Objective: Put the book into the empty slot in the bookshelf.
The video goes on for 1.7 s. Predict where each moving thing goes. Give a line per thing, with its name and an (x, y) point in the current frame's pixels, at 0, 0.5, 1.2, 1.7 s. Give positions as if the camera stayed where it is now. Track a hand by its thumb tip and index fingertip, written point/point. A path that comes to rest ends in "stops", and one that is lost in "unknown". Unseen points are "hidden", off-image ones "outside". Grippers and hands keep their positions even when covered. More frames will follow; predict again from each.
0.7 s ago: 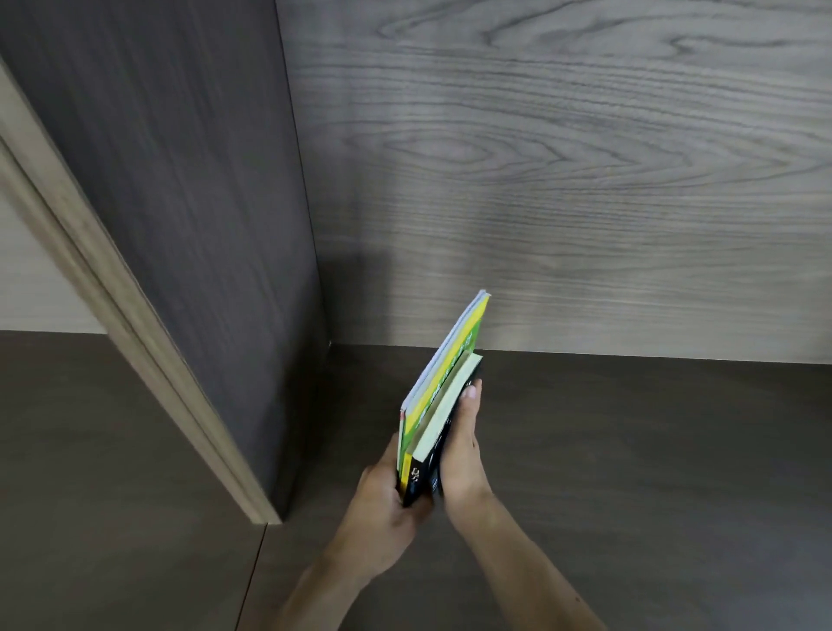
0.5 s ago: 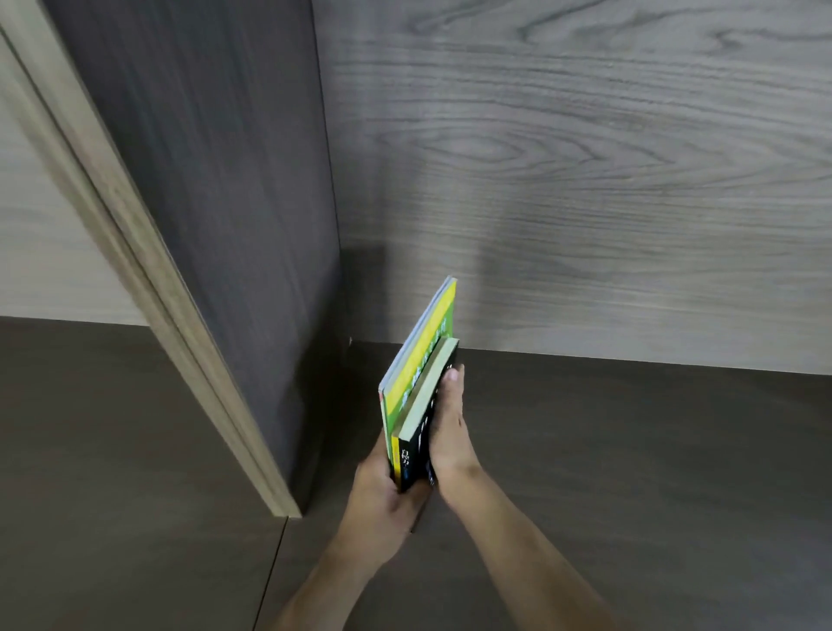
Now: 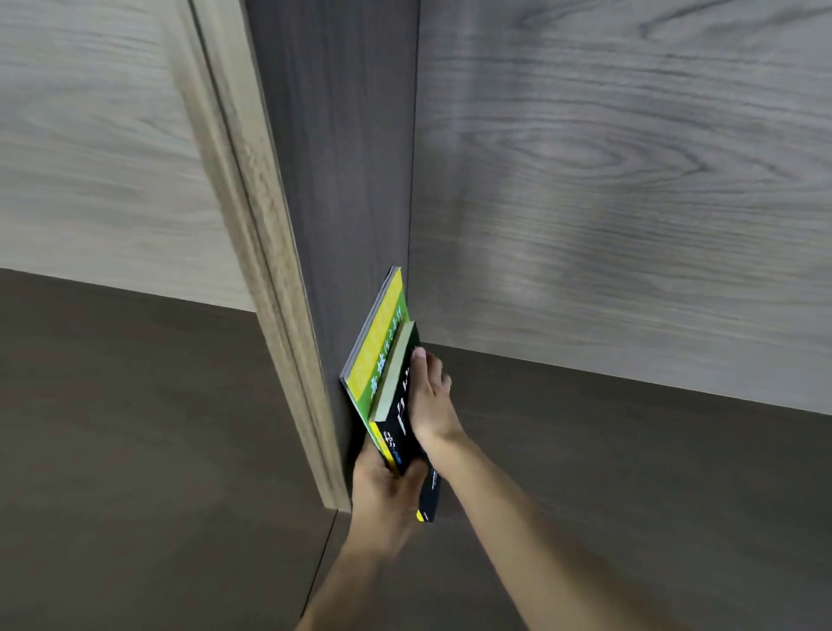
stack of black and yellow-green books: (390, 384) (382, 383) (384, 385) (419, 409)
left hand: (418, 460)/(415, 416) (423, 463)/(416, 442) (413, 463)/(390, 428) (400, 509)/(375, 447)
right hand: (421, 350)/(414, 348) (407, 345)/(414, 345) (410, 359)/(422, 355) (471, 371)/(441, 364)

